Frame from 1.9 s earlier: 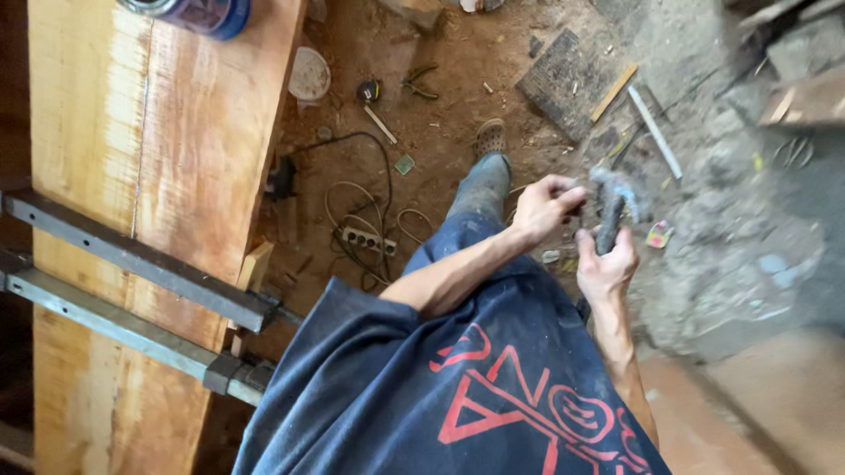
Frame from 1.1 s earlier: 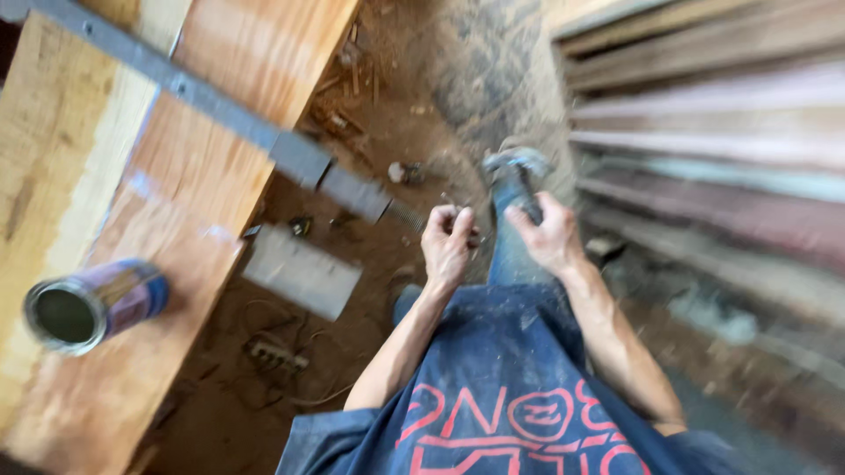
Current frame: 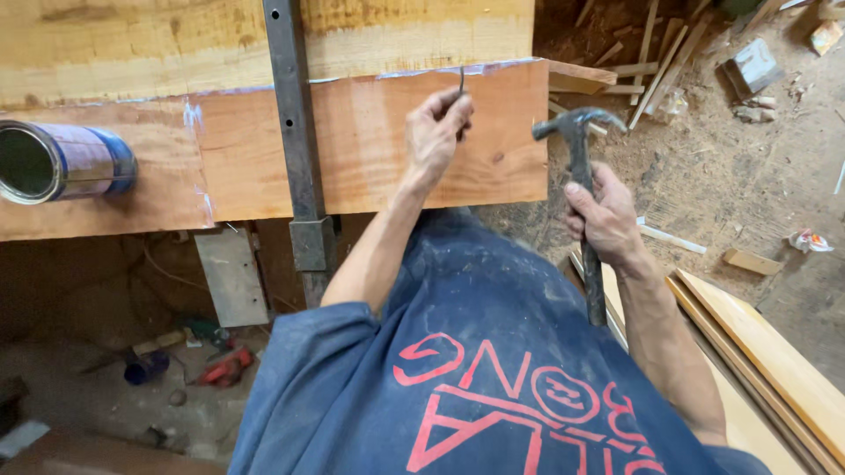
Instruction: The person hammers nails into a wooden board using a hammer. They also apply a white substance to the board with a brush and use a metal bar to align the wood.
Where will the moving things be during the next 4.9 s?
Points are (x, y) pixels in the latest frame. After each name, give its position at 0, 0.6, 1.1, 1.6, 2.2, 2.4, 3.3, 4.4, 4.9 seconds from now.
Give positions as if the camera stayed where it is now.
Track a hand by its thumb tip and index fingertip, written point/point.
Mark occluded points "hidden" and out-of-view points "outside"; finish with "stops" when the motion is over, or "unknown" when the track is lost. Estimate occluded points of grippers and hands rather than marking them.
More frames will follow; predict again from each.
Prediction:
claw hammer: (584, 198) outside outside outside outside outside outside (523, 29) (560, 74)
long bent nail: (461, 90) (455, 7) (457, 6) (458, 12) (460, 11) (460, 8) (457, 6) (418, 18) (436, 56)
left hand: (469, 97)/(471, 92) (463, 12)/(457, 13) (464, 11)/(460, 11) (468, 14)/(463, 18) (467, 14)/(462, 16) (467, 13)/(463, 15) (464, 8)/(461, 11) (428, 23)/(426, 31) (440, 61)/(445, 73)
right hand: (568, 185)/(569, 175) outside outside outside outside outside outside (502, 38)/(504, 17) (523, 70)/(517, 43)

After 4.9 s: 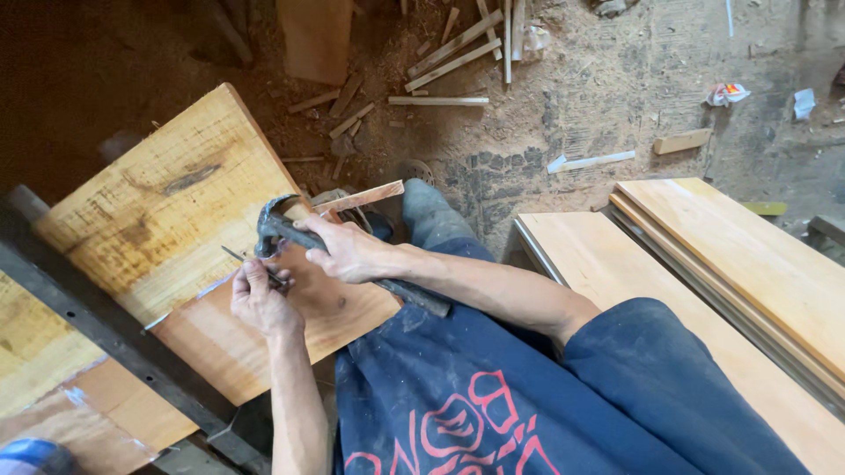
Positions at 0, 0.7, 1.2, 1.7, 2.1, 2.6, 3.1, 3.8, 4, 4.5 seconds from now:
claw hammer: (341, 253) (353, 239) (353, 265) (344, 287) (344, 289) (329, 288) stops
long bent nail: (243, 260) (266, 297) (263, 296) (248, 304) (227, 339) (450, 218) (513, 115) (458, 133) (465, 136) (503, 113)
thin dark nail: hidden hidden hidden hidden hidden hidden hidden (490, 92) (485, 75) (516, 103)
left hand: (248, 263)/(262, 264) (294, 276)/(287, 298) (292, 278)/(287, 298) (262, 307)/(280, 301) (240, 344)/(262, 336) (459, 232)/(470, 225) (524, 125)/(524, 124) (465, 137)/(464, 138) (471, 143)/(472, 144) (504, 117)/(499, 117)
right hand: (313, 255)/(299, 223) (348, 260)/(315, 247) (349, 283)/(319, 275) (339, 307)/(322, 298) (331, 308)/(323, 299) (463, 174)/(459, 165) (534, 87)/(532, 90) (494, 88)/(496, 85) (487, 81)/(491, 84) (521, 103)/(512, 102)

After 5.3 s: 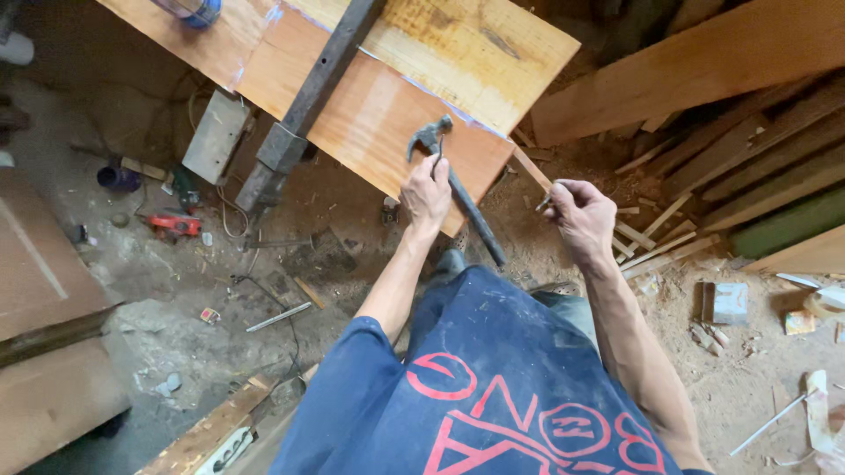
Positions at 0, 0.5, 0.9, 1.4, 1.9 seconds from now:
claw hammer: (456, 185) (456, 185) (456, 185) (460, 179) (524, 206)
long bent nail: (437, 150) (394, 130) (361, 87) stops
thin dark nail: (545, 202) (447, 152) (427, 167) (406, 127) (484, 95)
left hand: (444, 158)/(439, 152) (396, 135)/(377, 113) (433, 176)/(434, 157) (410, 129)/(410, 122) (483, 97)/(485, 87)
right hand: (556, 185)/(553, 185) (451, 135)/(450, 142) (436, 153)/(437, 153) (462, 207)/(473, 188) (518, 213)/(520, 218)

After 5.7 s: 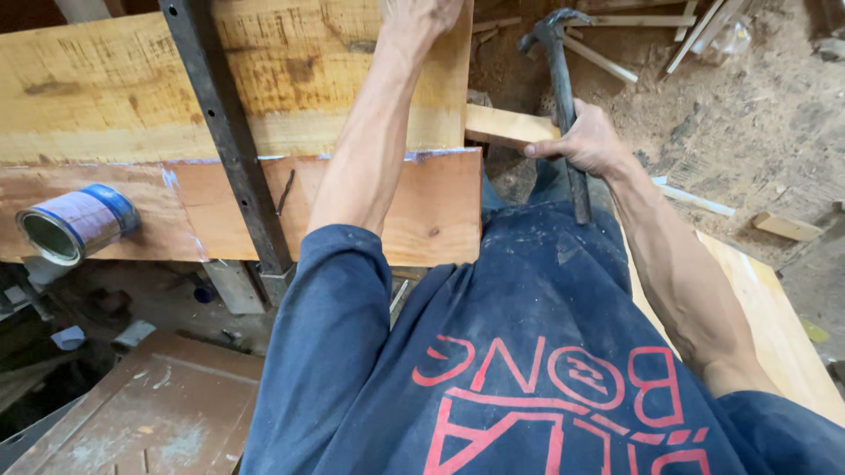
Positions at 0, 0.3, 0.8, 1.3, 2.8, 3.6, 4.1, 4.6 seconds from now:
claw hammer: (565, 106) (566, 103) (565, 112) (561, 120) (506, 215) (574, 187) (567, 185) (577, 181)
thin dark nail: hidden hidden hidden hidden (418, 119) (481, 107) stops
right hand: (530, 149)/(550, 117) (529, 149)/(554, 117) (528, 147)/(545, 130) (529, 151)/(544, 135) (498, 225)/(502, 209) (574, 186)/(560, 169) (573, 171)/(560, 142) (578, 160)/(583, 126)

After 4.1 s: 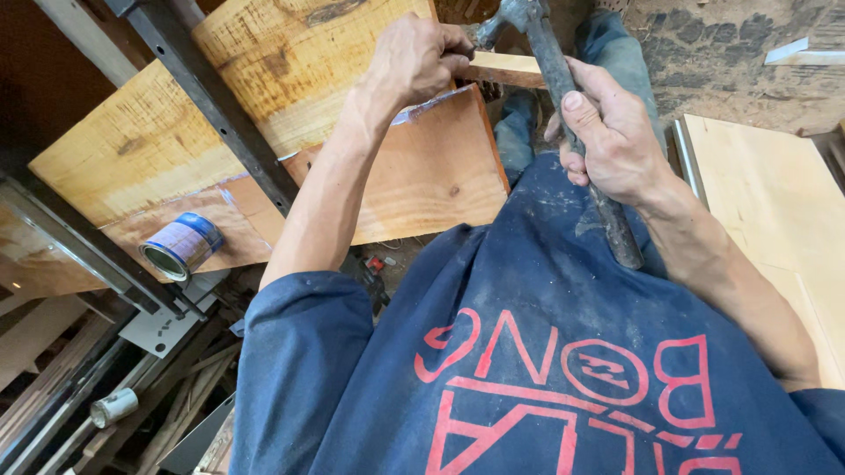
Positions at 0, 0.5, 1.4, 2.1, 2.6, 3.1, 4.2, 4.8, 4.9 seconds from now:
claw hammer: (570, 112) (583, 104) (582, 105) (565, 104) (608, 68) (577, 94) (601, 60) (598, 51) outside
left hand: (463, 60)/(468, 49) (463, 61)/(465, 50) (465, 68)/(471, 55) (468, 55)/(465, 56) (468, 53)/(462, 19) (471, 44)/(466, 32) (420, 101)/(408, 83) (425, 97)/(413, 80) (426, 97)/(413, 80)
right hand: (569, 94)/(553, 61) (574, 78)/(579, 29) (577, 80)/(581, 38) (563, 88)/(565, 60) (591, 33)/(598, 6) (574, 58)/(569, 32) (593, 42)/(589, 16) (593, 31)/(590, 9) outside

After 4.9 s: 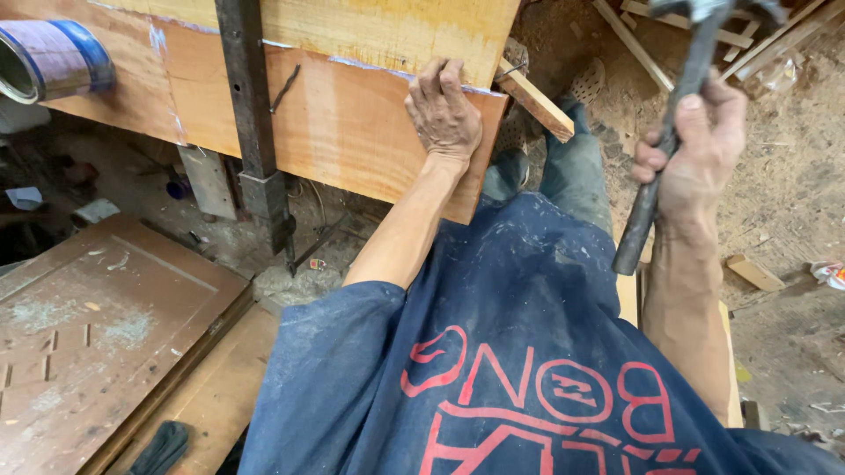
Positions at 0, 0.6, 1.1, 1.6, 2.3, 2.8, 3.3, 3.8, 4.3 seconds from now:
claw hammer: (677, 119) (582, 147) (608, 130) (690, 115) (577, 148) (633, 107) (587, 174) (434, 198) (457, 244)
left hand: (455, 79)/(457, 57) (457, 79)/(457, 59) (459, 72)/(459, 54) (457, 80)/(459, 58) (462, 86)/(464, 63) (461, 79)/(461, 60) (432, 82)/(425, 71) (427, 168)/(449, 162) (420, 229)/(437, 224)
right hand: (683, 89)/(681, 76) (595, 131)/(604, 109) (614, 116)/(617, 96) (709, 83)/(721, 70) (593, 126)/(596, 108) (635, 94)/(637, 80) (575, 168)/(589, 134) (455, 208)/(439, 194) (459, 127)/(456, 76)

